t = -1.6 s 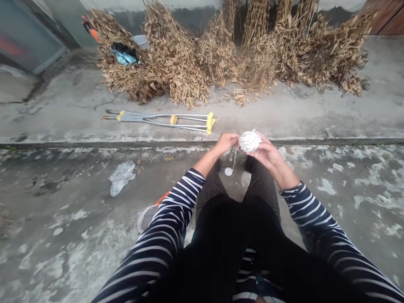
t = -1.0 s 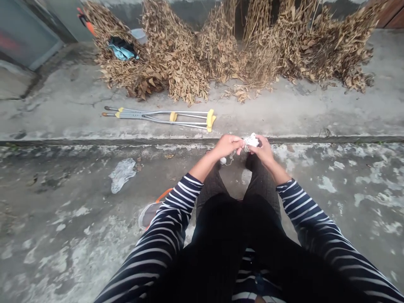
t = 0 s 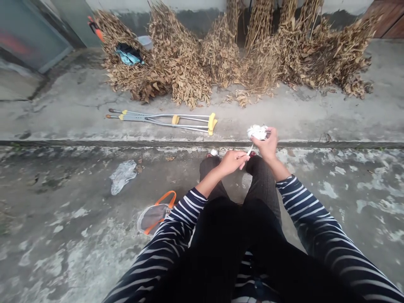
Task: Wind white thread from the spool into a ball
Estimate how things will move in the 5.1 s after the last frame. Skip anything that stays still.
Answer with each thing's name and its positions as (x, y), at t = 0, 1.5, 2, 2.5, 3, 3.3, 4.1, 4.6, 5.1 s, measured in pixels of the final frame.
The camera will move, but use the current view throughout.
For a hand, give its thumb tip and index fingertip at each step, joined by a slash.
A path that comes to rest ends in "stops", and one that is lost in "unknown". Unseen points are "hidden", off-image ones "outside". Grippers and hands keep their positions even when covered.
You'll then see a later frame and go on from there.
large ball of white thread: (258, 132) (258, 129) (251, 160) (264, 138) (254, 158) (255, 166) (264, 141) (252, 155) (252, 149)
small spool of white thread: (214, 152) (191, 151) stops
left hand: (249, 156)/(243, 165) (248, 152)/(243, 161) (251, 152)/(243, 156) (253, 149)/(249, 156) (251, 154)/(250, 158) (250, 152)/(249, 158) (254, 163)/(248, 170) (254, 145)/(249, 152) (243, 153)/(240, 161)
right hand: (250, 138)/(262, 130) (252, 137)/(260, 125) (256, 161)/(249, 156) (268, 143)/(265, 134) (257, 160)/(254, 154) (260, 165)/(253, 161) (261, 146)/(270, 137) (254, 162)/(255, 149) (254, 155)/(253, 141)

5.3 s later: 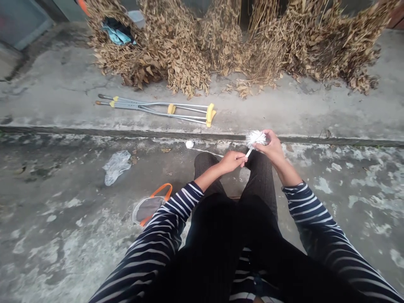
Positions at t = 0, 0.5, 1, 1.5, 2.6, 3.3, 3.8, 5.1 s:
large ball of white thread: (256, 139) (260, 140) (258, 140) (244, 152) (243, 158) (263, 137) (246, 151) (249, 144)
small spool of white thread: (189, 144) (189, 144) (189, 144) (189, 144) (198, 147) stops
left hand: (247, 159)/(243, 166) (247, 160)/(239, 167) (246, 157)/(238, 165) (248, 140)/(244, 144) (244, 140)/(241, 146) (246, 152)/(242, 159) (245, 138)/(243, 144) (240, 147)/(237, 153)
right hand: (253, 143)/(261, 135) (257, 140)/(264, 136) (254, 145)/(261, 136) (249, 157)/(243, 145) (247, 162)/(245, 152) (261, 137)/(268, 136) (250, 157)/(247, 148) (251, 150)/(253, 137)

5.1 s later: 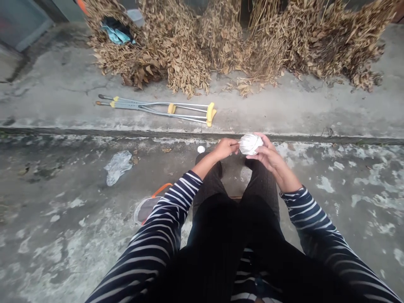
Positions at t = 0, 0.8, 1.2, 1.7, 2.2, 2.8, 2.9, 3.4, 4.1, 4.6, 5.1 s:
large ball of white thread: (251, 144) (245, 155) (258, 141) (261, 144) (250, 155) (261, 139) (258, 145) (255, 148) (257, 144) (253, 141) (259, 134)
small spool of white thread: (201, 149) (205, 150) (208, 151) (209, 151) (212, 152) (216, 154) (219, 154) (238, 157) (242, 160) stops
left hand: (241, 147)/(238, 153) (247, 140)/(241, 147) (246, 153)/(243, 161) (247, 163)/(238, 170) (253, 139)/(250, 143) (249, 160)/(241, 167) (248, 152)/(242, 161) (250, 138)/(247, 143) (249, 140)/(242, 149) (245, 138)/(240, 147) (254, 146)/(244, 155)
right hand: (253, 150)/(254, 137) (249, 160)/(245, 149) (258, 140)/(259, 137) (261, 141)/(262, 141) (255, 158)/(249, 147) (256, 144)/(267, 137) (253, 150)/(260, 142) (262, 150)/(254, 140) (255, 150)/(259, 140) (258, 145)/(254, 134) (257, 134)/(262, 130)

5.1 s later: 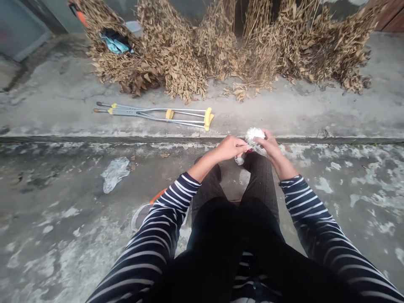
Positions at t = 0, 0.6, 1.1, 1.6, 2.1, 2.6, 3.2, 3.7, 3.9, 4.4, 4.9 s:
large ball of white thread: (255, 136) (245, 151) (259, 136) (252, 143) (245, 151) (257, 133) (248, 153) (253, 137) (246, 149) (248, 154) (258, 139)
left hand: (250, 148)/(241, 157) (246, 139)/(239, 145) (243, 140)/(239, 151) (245, 146)/(240, 152) (244, 138)/(244, 143) (244, 156)/(240, 164) (248, 141)/(238, 147) (249, 149)/(242, 155) (246, 146)/(238, 152) (247, 141)/(240, 148) (250, 162)/(242, 167)
right hand: (253, 137)/(258, 132) (249, 153)/(246, 145) (264, 139)/(261, 133) (247, 149)/(254, 141) (250, 152)/(245, 146) (254, 136)/(263, 132) (254, 154)/(246, 148) (251, 141)/(260, 135) (246, 154)/(249, 145) (254, 155)/(248, 150) (256, 139)/(262, 135)

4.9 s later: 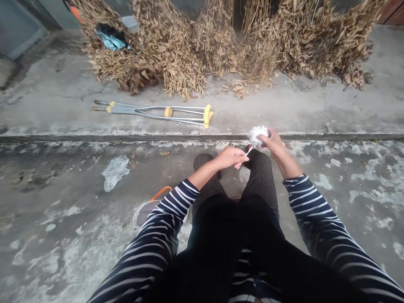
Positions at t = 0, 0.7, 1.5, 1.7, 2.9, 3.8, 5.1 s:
large ball of white thread: (258, 136) (242, 150) (252, 147) (246, 154) (247, 152) (260, 134) (259, 130)
small spool of white thread: (237, 159) (237, 159) (237, 159) (237, 159) (237, 159) (231, 167) (231, 170)
left hand: (250, 159)/(242, 164) (242, 133)/(239, 140) (246, 144)/(240, 151) (245, 135)/(240, 143) (246, 138)/(239, 145) (251, 155)/(243, 162) (241, 146)/(244, 151)
right hand: (256, 136)/(262, 131) (248, 153)/(244, 143) (249, 150)/(255, 142) (249, 155)/(245, 148) (252, 156)/(246, 144) (254, 139)/(260, 128) (263, 131)/(256, 124)

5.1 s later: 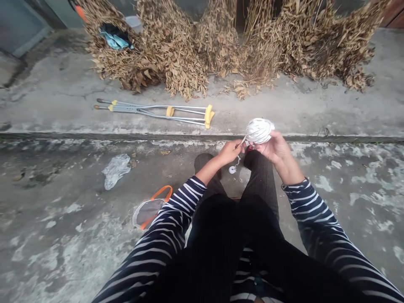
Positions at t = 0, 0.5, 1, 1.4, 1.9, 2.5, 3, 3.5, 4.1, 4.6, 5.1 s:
large ball of white thread: (260, 131) (263, 125) (258, 135) (243, 150) (242, 147) (257, 130) (248, 143) (248, 144) (254, 137) (244, 148) (252, 139)
small spool of white thread: (232, 169) (232, 169) (232, 169) (232, 169) (232, 169) (232, 169) (232, 169) (232, 169) (232, 169) (226, 157) (237, 154)
left hand: (242, 147)/(245, 151) (253, 162)/(249, 166) (244, 151)/(242, 158) (242, 133)/(236, 141) (236, 145)/(240, 146) (236, 158)/(231, 165) (240, 136)/(234, 144) (236, 149)/(236, 156) (240, 157)/(236, 163) (239, 140)/(236, 145) (238, 146)/(235, 154)
right hand: (264, 132)/(257, 125) (257, 131)/(268, 119) (254, 141)/(260, 131) (248, 156)/(244, 141) (247, 151)/(244, 135) (254, 136)/(260, 124) (246, 147)/(250, 136) (249, 150)/(251, 138) (253, 139)/(256, 128) (244, 150)/(243, 143) (255, 142)/(255, 132)

